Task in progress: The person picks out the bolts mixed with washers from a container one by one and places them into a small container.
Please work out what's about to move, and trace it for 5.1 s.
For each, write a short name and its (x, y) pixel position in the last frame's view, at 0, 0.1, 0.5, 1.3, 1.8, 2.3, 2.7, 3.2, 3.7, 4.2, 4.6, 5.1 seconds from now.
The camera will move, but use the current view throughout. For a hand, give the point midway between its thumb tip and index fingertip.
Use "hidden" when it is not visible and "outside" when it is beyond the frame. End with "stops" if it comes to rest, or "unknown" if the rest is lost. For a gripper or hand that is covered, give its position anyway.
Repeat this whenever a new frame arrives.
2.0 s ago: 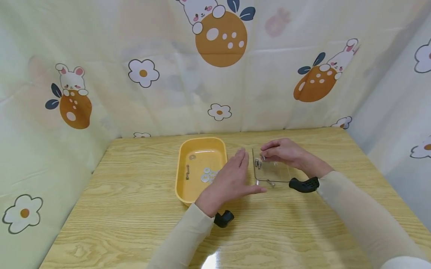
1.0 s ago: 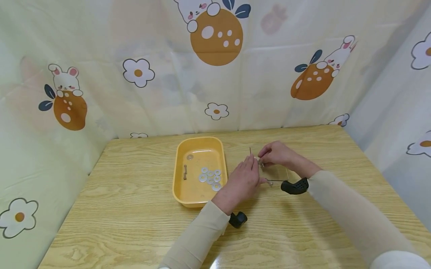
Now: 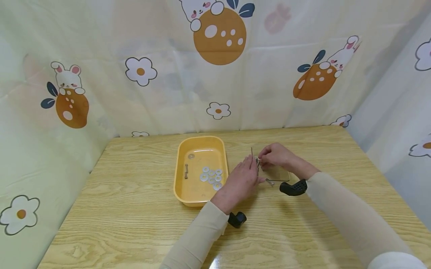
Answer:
small silver bolt: (258, 162) (258, 163) (256, 171) stops
left hand: (265, 167) (265, 167) (261, 163) (233, 158) unknown
right hand: (265, 158) (266, 156) (264, 151) (254, 144) (247, 143) (237, 145) (224, 148) (210, 155) (200, 165) (196, 167) (193, 169) (189, 168)

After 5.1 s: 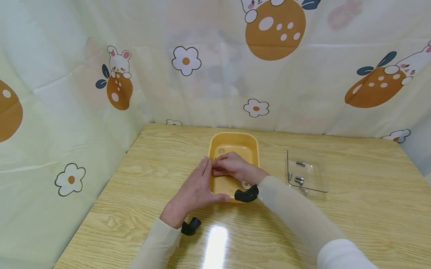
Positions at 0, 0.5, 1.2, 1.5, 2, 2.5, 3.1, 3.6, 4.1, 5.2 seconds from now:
thick silver bolt: hidden hidden (217, 168) (219, 165) (230, 161) (241, 157) (259, 155) (275, 157) (289, 159) (297, 170)
right hand: (219, 163) (218, 164) (222, 161) (225, 159) (235, 156) (245, 152) (263, 152) (278, 153) (292, 155) (301, 165)

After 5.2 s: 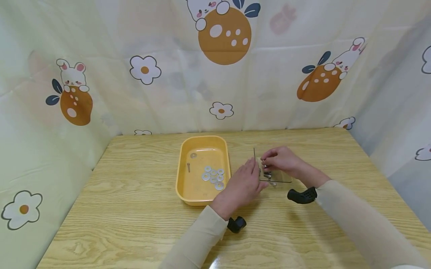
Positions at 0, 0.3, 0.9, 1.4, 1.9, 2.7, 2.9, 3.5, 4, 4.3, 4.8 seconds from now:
left hand: (267, 170) (264, 170) (264, 169) (263, 168) (250, 165) (226, 163) (219, 164) (201, 168) (197, 175) (198, 178) unknown
right hand: (267, 159) (266, 162) (266, 161) (265, 154) (256, 150) (240, 150) (235, 151) (222, 153) (210, 158) (206, 160) (201, 163)

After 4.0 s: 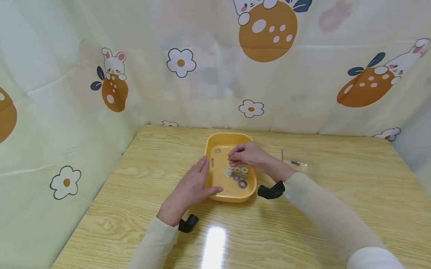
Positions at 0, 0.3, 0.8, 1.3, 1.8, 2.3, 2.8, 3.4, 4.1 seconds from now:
thin silver bolt: (212, 162) (212, 162) (212, 162) (212, 162) (211, 161) hidden hidden (213, 162) (223, 159)
right hand: (236, 156) (231, 157) (225, 159) (221, 158) (218, 156) (215, 158) (215, 158) (220, 155) (229, 153)

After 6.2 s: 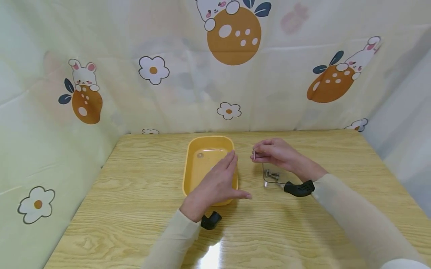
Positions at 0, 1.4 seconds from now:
thin silver bolt: (255, 155) (269, 168)
left hand: (249, 173) (276, 172)
right hand: (259, 148) (272, 159)

